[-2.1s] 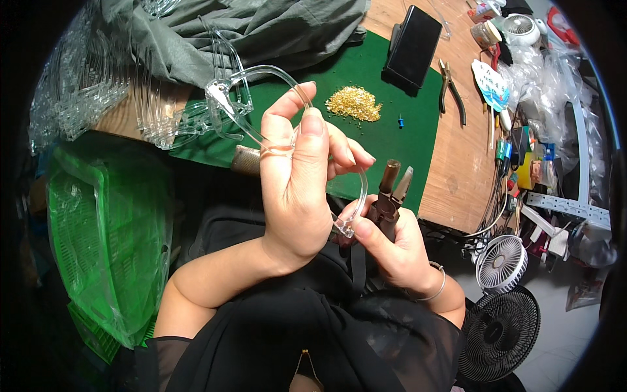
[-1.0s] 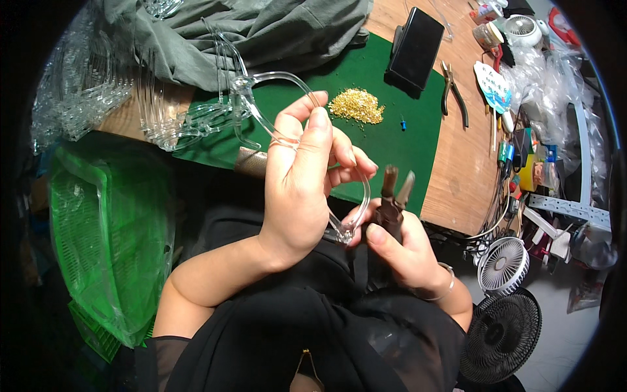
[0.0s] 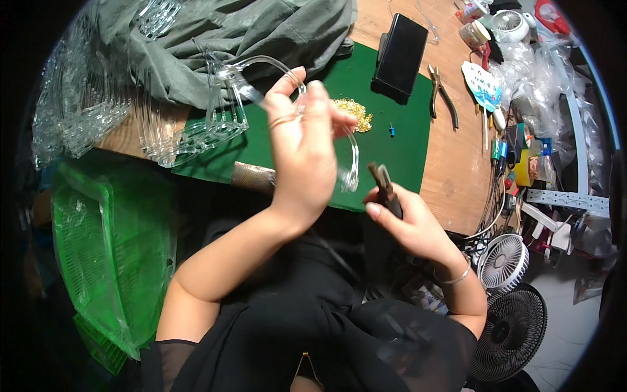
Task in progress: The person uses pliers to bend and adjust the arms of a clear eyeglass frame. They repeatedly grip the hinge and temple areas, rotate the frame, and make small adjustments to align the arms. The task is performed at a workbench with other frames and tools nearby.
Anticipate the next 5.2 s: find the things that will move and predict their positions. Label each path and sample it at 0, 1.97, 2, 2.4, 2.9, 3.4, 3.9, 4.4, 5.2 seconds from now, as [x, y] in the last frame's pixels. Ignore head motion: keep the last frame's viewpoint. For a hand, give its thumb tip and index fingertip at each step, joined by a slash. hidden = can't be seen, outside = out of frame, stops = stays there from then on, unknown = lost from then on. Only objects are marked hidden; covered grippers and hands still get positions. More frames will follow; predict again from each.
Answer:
clear eyeglass frame: [299, 110] [298, 219] [300, 220] [306, 223] [319, 245] [321, 248] [316, 255] stops
brown flat-jaw pliers: [389, 198] [366, 150] [365, 151] [391, 204] [390, 250] [388, 259] [390, 255] [378, 263] [374, 265]
left hand: [317, 89]/[317, 78] [304, 249]/[310, 207] [305, 249]/[312, 206] [314, 250]/[322, 210] [326, 281]/[335, 236] [326, 288]/[335, 242] [318, 294]/[332, 251] stops
right hand: [368, 211]/[370, 206] [360, 161]/[364, 148] [359, 158]/[365, 147] [348, 197]/[353, 192] [333, 242]/[346, 228] [334, 250]/[344, 234] [331, 257]/[341, 241] stops

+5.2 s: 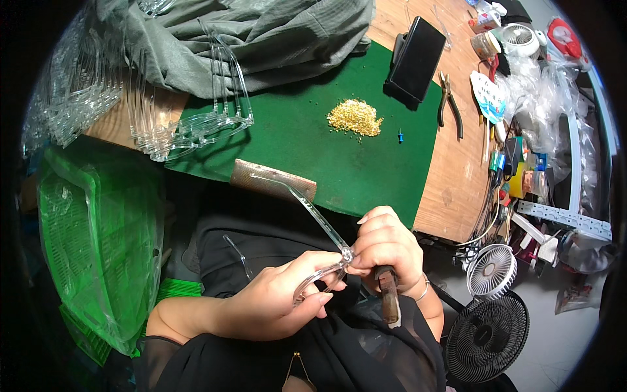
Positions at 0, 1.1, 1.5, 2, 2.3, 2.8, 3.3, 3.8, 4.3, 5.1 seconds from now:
clear eyeglass frame: [325, 269] [319, 266] [301, 273] [302, 281] [301, 283] [288, 274] [277, 290] [283, 275] [288, 290] [282, 288]
brown flat-jaw pliers: [386, 280] [403, 268] [353, 268] [347, 274] [343, 273] [363, 198] [385, 203] [343, 260] [331, 273] [327, 270]
left hand: [324, 302]/[338, 257] [320, 303]/[337, 265] [307, 303]/[321, 276] [305, 298]/[320, 275] [302, 294]/[319, 272] [306, 304]/[330, 254] [291, 293]/[330, 248] [296, 293]/[309, 264] [289, 292]/[306, 275] [288, 292]/[304, 276]
right hand: [340, 272]/[352, 256] [352, 271]/[363, 247] [344, 283]/[347, 262] [340, 285]/[347, 265] [341, 274]/[347, 262] [352, 211]/[351, 179] [355, 194]/[358, 191] [349, 265]/[345, 244] [349, 264]/[339, 243] [339, 258]/[340, 247]

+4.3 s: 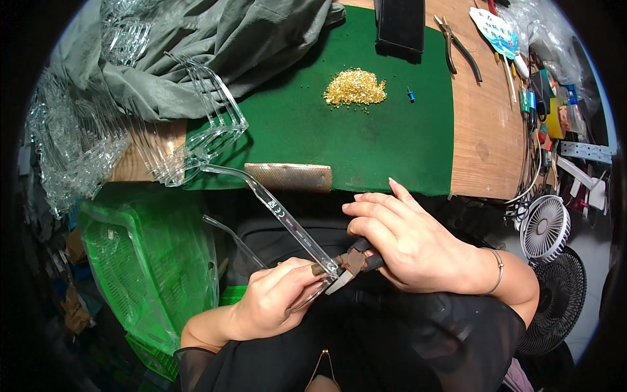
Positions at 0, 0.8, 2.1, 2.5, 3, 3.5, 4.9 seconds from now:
clear eyeglass frame: [313, 284] [308, 283] [303, 267] [311, 282] [306, 278] [271, 291] [377, 238]
brown flat-jaw pliers: [357, 261] [354, 258] [364, 243] [356, 254] [353, 255] [379, 180] [405, 210]
left hand: [318, 285]/[327, 267] [316, 285]/[327, 268] [320, 283]/[328, 260] [318, 281]/[327, 262] [312, 283]/[327, 264] [282, 292]/[319, 241] [388, 252]/[394, 218]
right hand: [377, 248]/[360, 228] [367, 242]/[362, 232] [373, 247]/[365, 222] [370, 258]/[364, 229] [368, 251]/[370, 234] [375, 185]/[373, 172] [406, 216]/[403, 193]

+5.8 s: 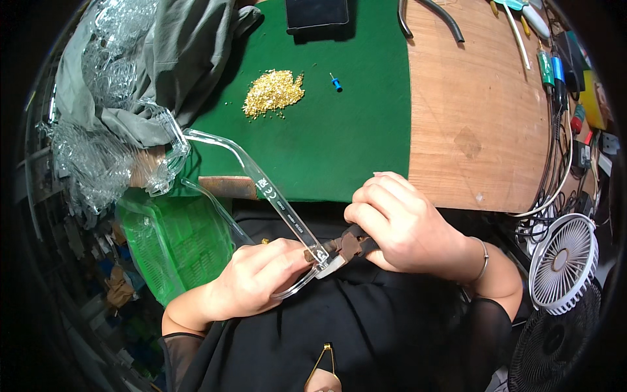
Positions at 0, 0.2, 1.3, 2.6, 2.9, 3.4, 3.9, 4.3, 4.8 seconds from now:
clear eyeglass frame: [302, 272] [289, 282] [182, 261] [189, 215] [201, 230] [213, 251] stops
brown flat-jaw pliers: [353, 245] [340, 253] [340, 159] [304, 131] [281, 203] [242, 298] [230, 291] [237, 293] [230, 292]
left hand: [299, 267]/[317, 249] [285, 276]/[303, 260] [181, 263]/[212, 226] [203, 261]/[191, 195] [225, 262]/[202, 204] [239, 279]/[213, 235] [241, 281]/[216, 236] stops
right hand: [366, 236]/[359, 216] [355, 242]/[353, 230] [313, 167]/[312, 162] [309, 141]/[306, 129] [260, 199]/[250, 199] [230, 271]/[219, 263] [219, 275]/[218, 263] [228, 269]/[218, 262] [222, 272]/[215, 262]

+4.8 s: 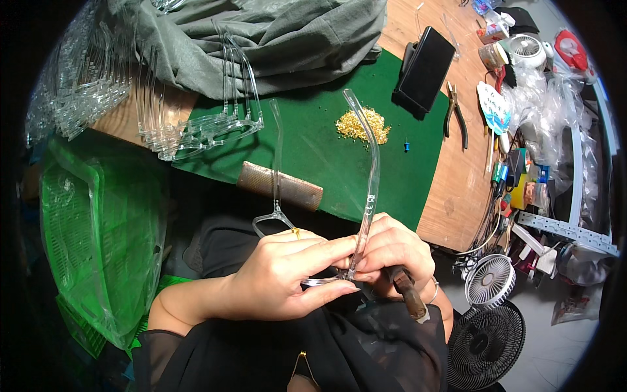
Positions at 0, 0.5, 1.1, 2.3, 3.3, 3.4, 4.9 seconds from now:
clear eyeglass frame: [321, 258] [323, 259] [319, 257] [311, 248] [321, 236] [324, 239] [325, 264]
brown flat-jaw pliers: [404, 283] [409, 289] [405, 283] [360, 262] [424, 197] [431, 224] [421, 290]
left hand: [343, 288]/[355, 236] [346, 290]/[358, 237] [343, 289]/[355, 236] [331, 278]/[349, 229] [357, 274]/[370, 210] [357, 273]/[369, 211] [354, 296]/[368, 243]
right hand: [348, 276]/[360, 264] [353, 283]/[361, 268] [349, 282]/[355, 265] [355, 274]/[366, 259] [383, 197]/[391, 191] [384, 216]/[394, 209] [368, 287]/[380, 265]

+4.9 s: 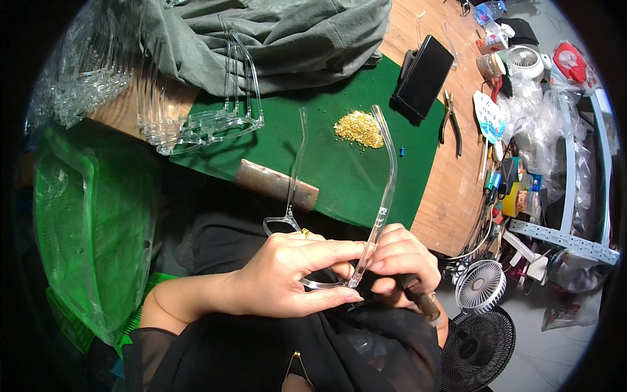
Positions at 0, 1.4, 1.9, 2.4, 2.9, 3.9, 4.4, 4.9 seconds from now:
clear eyeglass frame: [321, 263] [319, 259] [348, 235] [305, 220] [298, 221] [290, 244] [219, 140] [196, 171]
brown flat-jaw pliers: [414, 289] [372, 259] [400, 268] [350, 277] [341, 258] [410, 177] [384, 190] [383, 192]
small stack of clear eyeglass frames: [204, 125] [204, 125] [204, 125] [204, 125] [204, 125] [204, 125] [204, 125] [188, 153]
left hand: [349, 294]/[364, 243] [339, 288]/[355, 224] [365, 244]/[387, 210] [319, 227]/[351, 201] [316, 248]/[345, 209] [346, 272]/[324, 199] [269, 145]/[266, 113] [205, 186]/[206, 158]
right hand: [363, 286]/[375, 264] [352, 275]/[349, 266] [381, 281]/[368, 281] [346, 294]/[318, 308] [334, 268]/[319, 293] [384, 178]/[384, 172] [366, 188]/[369, 184] [362, 191]/[367, 188]

